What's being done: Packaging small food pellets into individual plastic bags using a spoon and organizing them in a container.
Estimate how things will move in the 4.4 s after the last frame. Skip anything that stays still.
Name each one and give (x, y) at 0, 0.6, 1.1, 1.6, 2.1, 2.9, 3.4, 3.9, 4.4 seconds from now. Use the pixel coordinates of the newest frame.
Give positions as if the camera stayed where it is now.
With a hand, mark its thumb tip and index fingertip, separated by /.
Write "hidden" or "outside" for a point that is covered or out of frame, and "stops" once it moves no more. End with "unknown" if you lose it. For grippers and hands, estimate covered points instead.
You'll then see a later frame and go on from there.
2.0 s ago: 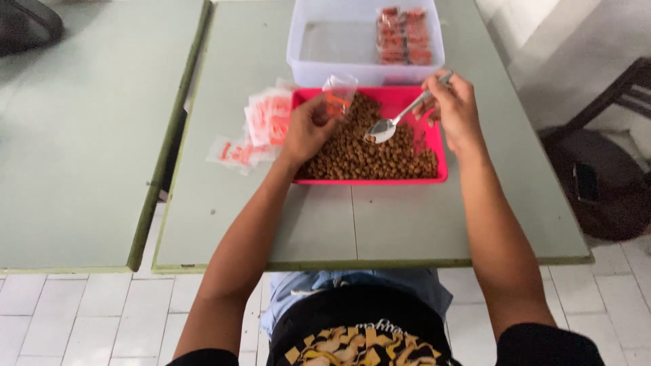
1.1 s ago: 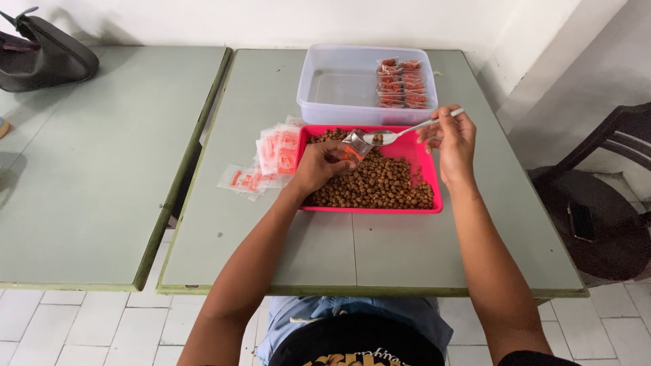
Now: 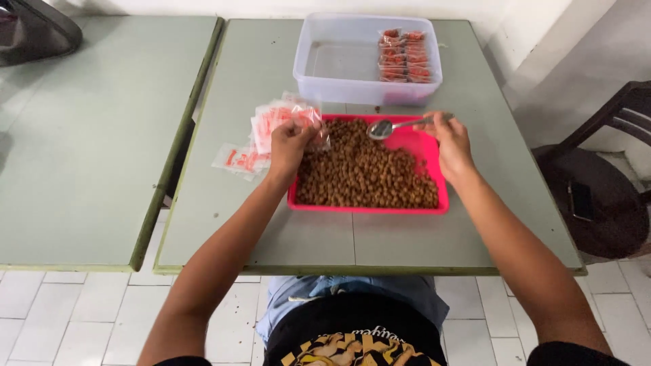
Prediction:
metal spoon: (403, 124) (445, 62) (422, 53) (422, 44) (423, 62) (427, 71) (391, 75) (383, 74) (385, 79)
small clear plastic bag with orange print: (310, 126) (324, 44) (319, 50) (318, 55) (311, 54) (304, 58) (331, 64) (330, 71) (318, 72)
translucent plastic container with filled packets: (367, 59) (381, 33) (369, 28) (367, 24) (365, 26) (365, 38) stops
left hand: (320, 125)/(313, 132) (325, 57)/(330, 58) (315, 52)/(320, 65) (314, 54)/(318, 65) (309, 52)/(312, 65) (305, 57)/(308, 64) (329, 70)/(339, 71) (332, 76)/(336, 75) (318, 80)/(317, 77)
right hand: (439, 111)/(428, 115) (477, 56)/(467, 57) (448, 39)/(438, 47) (448, 29)/(439, 35) (442, 34)/(436, 46) (451, 52)/(444, 57) (417, 58)/(412, 60) (400, 65)/(394, 71) (403, 67)/(397, 73)

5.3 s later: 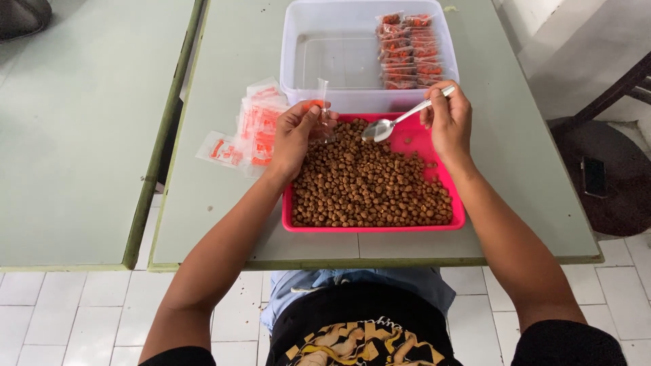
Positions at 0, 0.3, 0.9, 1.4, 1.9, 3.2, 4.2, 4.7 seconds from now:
metal spoon: (405, 115) (406, 117) (401, 120) (408, 118) (395, 125) (393, 126) (433, 103) (409, 108)
small clear plastic bag with orange print: (319, 110) (319, 110) (320, 112) (318, 112) (317, 111) (316, 111) (345, 128) (348, 129)
left hand: (316, 107)/(328, 103) (316, 106)/(327, 105) (318, 108)/(329, 106) (317, 107)/(330, 108) (318, 108)/(329, 108) (318, 108)/(329, 108) (360, 149)/(357, 126) (366, 156)/(356, 125)
right hand: (436, 92)/(425, 98) (432, 92)/(422, 102) (429, 93)/(419, 103) (436, 91)/(427, 102) (417, 102)/(408, 112) (416, 99)/(408, 108) (475, 76)/(468, 89) (450, 86)/(440, 93)

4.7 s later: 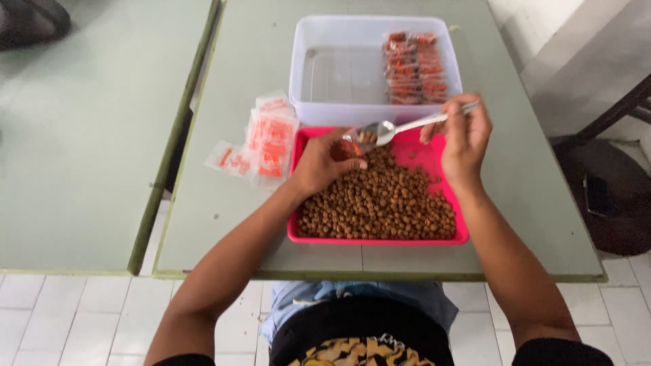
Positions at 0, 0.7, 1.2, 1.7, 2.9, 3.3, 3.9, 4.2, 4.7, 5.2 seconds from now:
metal spoon: (415, 124) (442, 108) (449, 124) (436, 132) (434, 134) (427, 137) (425, 137) (422, 137) (423, 129) (427, 110)
small clear plastic bag with orange print: (355, 142) (325, 133) (326, 133) (319, 120) (317, 120) (317, 120) (332, 140) (346, 143) (357, 146) (338, 138)
left hand: (372, 169)/(363, 139) (349, 141)/(342, 131) (330, 120)/(336, 124) (315, 113)/(326, 118) (336, 131)/(331, 130) (337, 131)/(331, 131) (352, 146)/(348, 139) (354, 158)/(352, 139) (356, 160)/(356, 140) (352, 143)/(351, 138)
right hand: (455, 105)/(446, 111) (487, 102)/(463, 105) (472, 102)/(457, 117) (460, 101)/(447, 119) (460, 101)/(442, 118) (448, 105)/(434, 122) (452, 105)/(441, 118) (455, 104)/(442, 117) (456, 107)/(447, 117) (468, 108)/(451, 108)

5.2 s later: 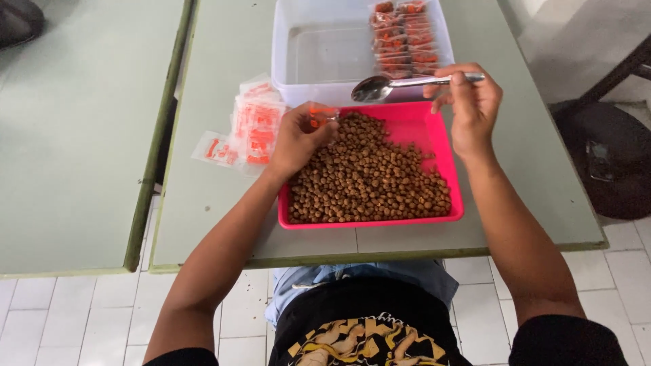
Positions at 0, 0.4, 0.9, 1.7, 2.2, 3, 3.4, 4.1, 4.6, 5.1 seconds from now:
metal spoon: (413, 81) (416, 94) (415, 99) (412, 96) (393, 97) (385, 117) (351, 129) (400, 124) (420, 100) (404, 97)
small clear plastic bag with orange print: (322, 119) (316, 114) (311, 113) (308, 111) (300, 95) (304, 96) (310, 96) (312, 91) (297, 83) (309, 91)
left hand: (336, 123)/(336, 117) (327, 115)/(326, 116) (324, 112)/(323, 120) (312, 122)/(314, 106) (303, 103)/(307, 90) (291, 89)/(309, 85) (299, 86)/(314, 87) (301, 86)/(318, 90) (290, 77)/(307, 81) (298, 84)/(315, 84)
right hand: (455, 76)/(438, 78) (453, 73)/(435, 80) (438, 78)/(427, 88) (436, 80)/(424, 89) (417, 88)/(406, 94) (411, 116)/(398, 118) (374, 139)/(359, 138) (428, 119)/(420, 128) (451, 81)/(444, 96) (431, 77)/(421, 91)

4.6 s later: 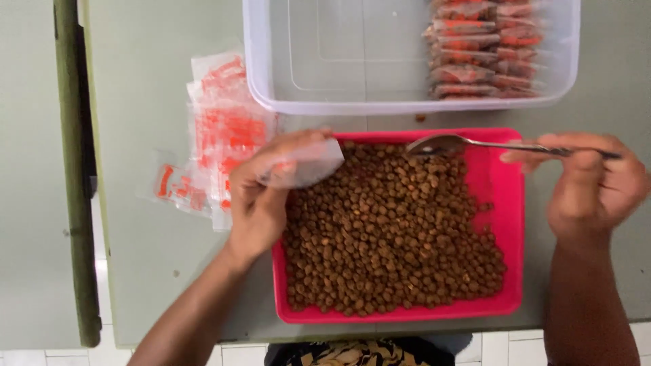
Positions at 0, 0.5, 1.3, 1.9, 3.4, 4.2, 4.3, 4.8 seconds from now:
metal spoon: (503, 146) (488, 166) (479, 165) (499, 191) (501, 186) (559, 208) (545, 210) (568, 183)
small clear plastic bag with orange print: (303, 165) (323, 161) (362, 178) (347, 175) (341, 166) (375, 194) (378, 190) (349, 161)
left hand: (289, 162)/(321, 148) (304, 159)/(333, 140) (351, 166)/(374, 167) (339, 168)/(357, 175) (373, 196)/(363, 163) (394, 218)/(397, 193) (393, 219)/(392, 196) (362, 187)/(372, 152)
right hand: (582, 148)/(544, 143) (558, 157)/(521, 158) (543, 134)/(513, 139) (574, 196)/(531, 168) (574, 144)/(539, 159) outside (648, 224)/(629, 204) outside/(625, 178)

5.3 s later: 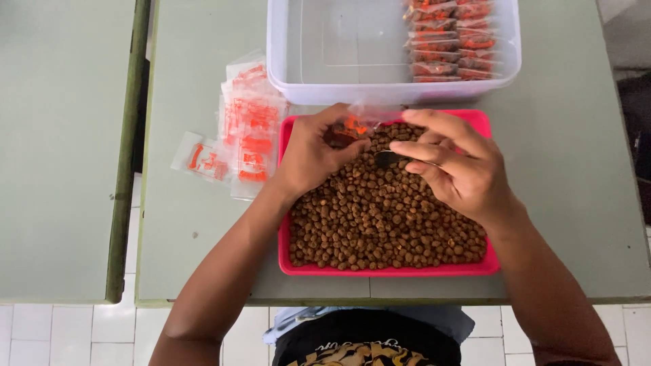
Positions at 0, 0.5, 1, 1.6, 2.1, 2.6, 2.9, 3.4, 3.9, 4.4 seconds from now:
metal spoon: (401, 158) (394, 156) (461, 130) (473, 111) (459, 119) (483, 116) (501, 110) (510, 108) (480, 108) (407, 134)
small clear plastic bag with orange print: (361, 121) (366, 135) (337, 108) (325, 93) (327, 96) (349, 115) (368, 135) (338, 97) (326, 91) (312, 88)
left hand: (369, 142)/(370, 122) (360, 149)/(373, 118) (352, 122)/(350, 117) (347, 114)/(340, 96) (349, 115)/(342, 97) (360, 132)/(367, 121) (367, 150)/(377, 132) (356, 122)/(349, 108) (351, 117)/(341, 104) (343, 110)/(327, 103)
right hand: (410, 165)/(394, 144) (406, 163)/(388, 158) (497, 119)/(467, 125) (500, 82)/(483, 95) (476, 83)/(470, 89) (528, 72)/(517, 74) (568, 75)/(559, 73) (566, 101)/(553, 98) (505, 71)/(499, 82) (429, 119)/(413, 128)

